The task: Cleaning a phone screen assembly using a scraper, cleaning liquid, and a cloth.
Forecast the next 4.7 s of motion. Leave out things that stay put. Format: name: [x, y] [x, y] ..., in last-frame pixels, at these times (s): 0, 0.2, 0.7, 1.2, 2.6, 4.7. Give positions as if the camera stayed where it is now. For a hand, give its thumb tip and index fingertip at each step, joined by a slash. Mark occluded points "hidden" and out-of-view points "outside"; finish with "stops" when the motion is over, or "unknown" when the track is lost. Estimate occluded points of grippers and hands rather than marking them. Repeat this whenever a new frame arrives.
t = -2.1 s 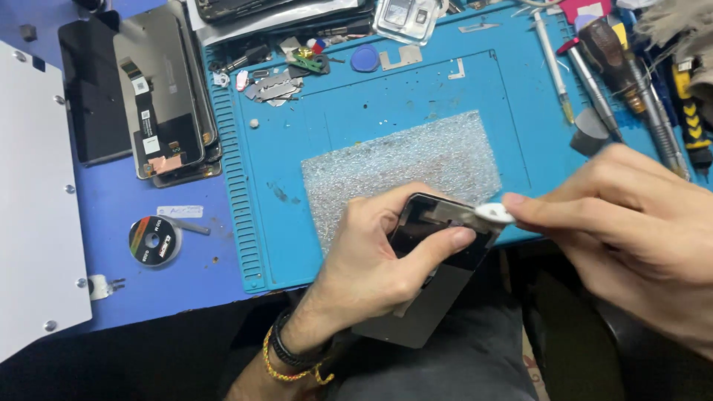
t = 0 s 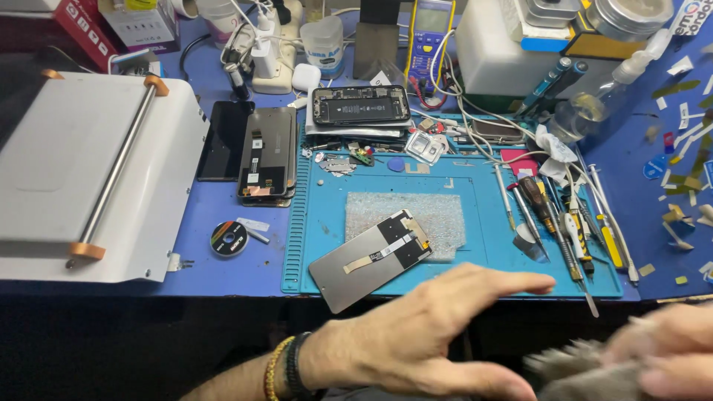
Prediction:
frayed gray cloth: [585, 376] [518, 359] [422, 347] [404, 363] [481, 282] [511, 285]
left hand: [510, 383]/[539, 292] [446, 363]/[478, 346] outside/[354, 387] outside/[414, 326] [470, 240]/[494, 260] [503, 259]/[514, 266]
right hand: [615, 368]/[586, 365] [603, 385]/[617, 360] [451, 343]/[442, 310] [435, 356]/[430, 325] unknown

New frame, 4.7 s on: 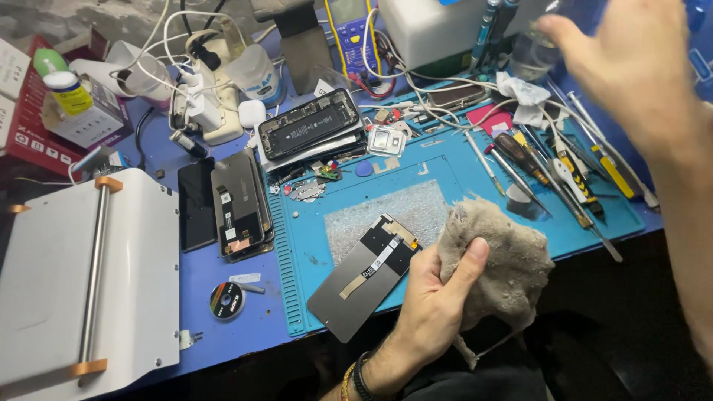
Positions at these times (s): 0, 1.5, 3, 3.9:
phone screen assembly: [364, 277] [365, 256] [380, 301] [381, 305]
frayed gray cloth: [496, 271] [503, 290] [486, 292] [498, 287]
left hand: [480, 244]/[501, 244] [411, 264]/[361, 219] [405, 267]/[403, 248] [409, 270]/[410, 250]

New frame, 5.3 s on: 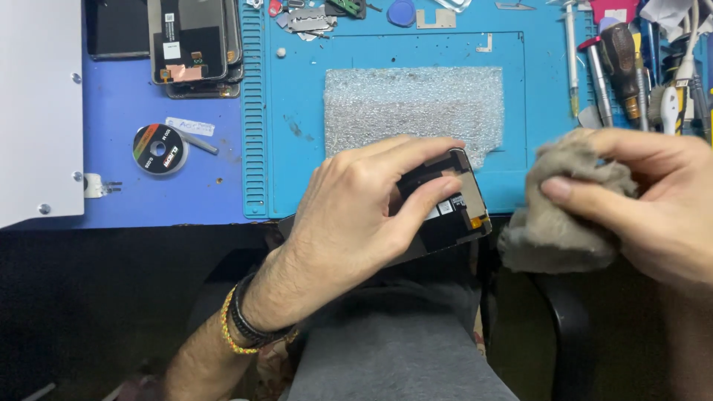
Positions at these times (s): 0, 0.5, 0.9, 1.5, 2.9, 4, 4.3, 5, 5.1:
phone screen assembly: [401, 221] [403, 228] [405, 229] [408, 231] [408, 229] [420, 236] [419, 236] [408, 225] [425, 242]
frayed gray cloth: [563, 212] [540, 240] [544, 244] [536, 242] [542, 239] [529, 216] [524, 216] [530, 237] [526, 217]
left hand: [457, 184]/[458, 149] [465, 191]/[464, 156] [470, 192]/[474, 158] [473, 198]/[481, 163] [465, 192]/[473, 151] [479, 199]/[484, 150] [479, 203]/[482, 155] [471, 195]/[472, 152] [487, 214]/[489, 176]
right hand: [542, 180]/[541, 171] [503, 207]/[503, 201] [504, 208]/[504, 209] [501, 214]/[506, 226] [500, 201]/[515, 219] [502, 179]/[509, 181] [497, 174]/[505, 177] [499, 191]/[510, 198] [498, 173]/[508, 180]

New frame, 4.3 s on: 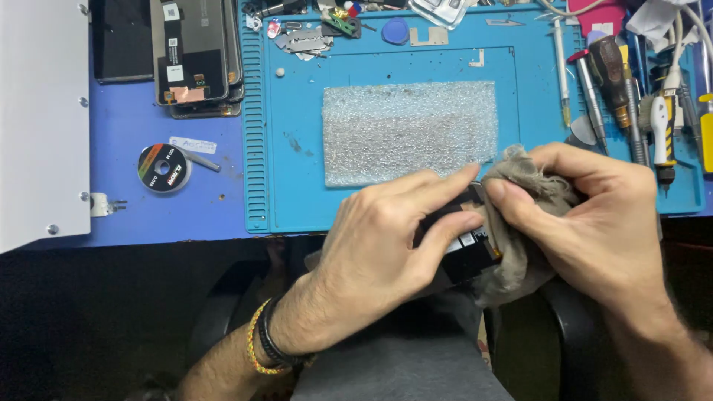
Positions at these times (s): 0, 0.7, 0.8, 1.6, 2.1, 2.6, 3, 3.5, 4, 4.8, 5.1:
phone screen assembly: [419, 250] [408, 239] [424, 256] [414, 260] [412, 256] [419, 265] [414, 257] [410, 257] [403, 250] [392, 236] [398, 234]
frayed gray cloth: [521, 228] [528, 249] [523, 230] [535, 240] [533, 242] [538, 241] [532, 233] [529, 233] [527, 234] [523, 235] [530, 241]
left hand: [477, 218]/[478, 171] [468, 210]/[468, 168] [485, 228]/[485, 191] [489, 229]/[478, 213] [492, 230]/[481, 211] [498, 239]/[488, 219] [490, 224]/[480, 209] [492, 224]/[483, 209] [476, 204]/[468, 182] [455, 184]/[452, 161] [464, 185]/[462, 161]
right hand: [494, 187]/[502, 190] [496, 204]/[507, 211] [495, 187]/[505, 193] [506, 202]/[513, 206] [510, 204]/[516, 207] [511, 206]/[517, 205] [506, 204]/[516, 211] [504, 202]/[513, 201] [499, 199]/[507, 207] [491, 203]/[504, 212] [498, 201]/[509, 208]

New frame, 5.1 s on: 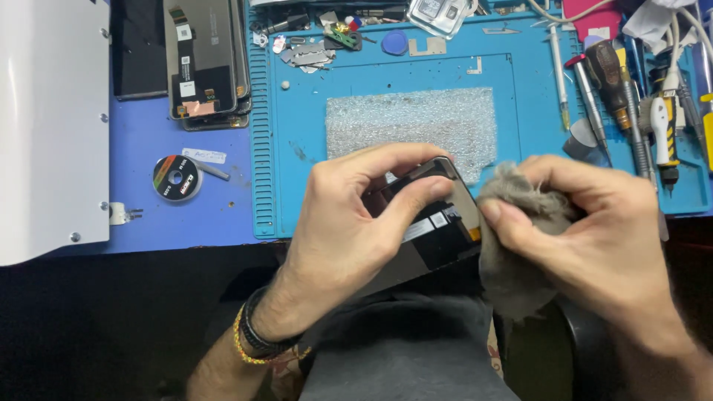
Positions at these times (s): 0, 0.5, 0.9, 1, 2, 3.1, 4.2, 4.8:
phone screen assembly: [390, 236] [400, 236] [402, 245] [402, 247] [403, 247] [399, 245] [401, 261] [426, 132]
frayed gray cloth: [521, 241] [559, 240] [541, 253] [541, 249] [547, 255] [534, 237] [522, 246] [535, 224]
left hand: [451, 188]/[449, 164] [447, 178]/[444, 150] [457, 188]/[456, 164] [459, 190]/[457, 167] [462, 187]/[468, 175] [468, 204]/[465, 177] [480, 239]/[455, 150] [302, 220]/[361, 131]
right hand: [489, 202]/[500, 209] [531, 195]/[533, 204] [503, 212]/[518, 229] [503, 212]/[516, 227] [509, 219]/[529, 238] [495, 213]/[513, 224] [491, 215]/[494, 206] [566, 169]/[571, 167]

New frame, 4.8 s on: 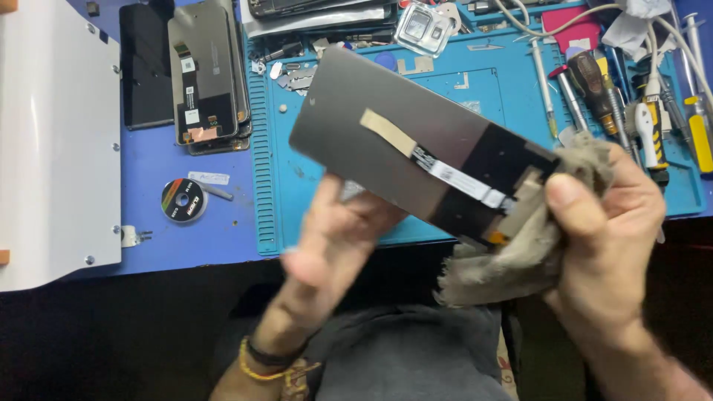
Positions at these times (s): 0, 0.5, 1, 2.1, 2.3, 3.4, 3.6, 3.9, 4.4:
phone screen assembly: [418, 150] [360, 164] [376, 155] [350, 158] [347, 171] [387, 159] [388, 162] [338, 157] [349, 159]
frayed gray cloth: [529, 234] [504, 251] [524, 247] [498, 241] [484, 240] [506, 255] [503, 250] [471, 243] hidden
left hand: [303, 237]/[357, 152] [426, 173]/[428, 181] [442, 179]/[431, 194] [444, 183]/[430, 201] [433, 179]/[421, 202] [448, 214]/[422, 225] [449, 207]/[424, 223] [427, 182]/[410, 180] [447, 194]/[419, 233]
right hand: [554, 180]/[561, 177] [507, 211]/[509, 214] [498, 222]/[509, 224] [511, 204]/[519, 221] [498, 204]/[502, 215] [493, 235]/[490, 227] [494, 219]/[493, 214] [491, 201]/[492, 202] [467, 231]/[481, 265]

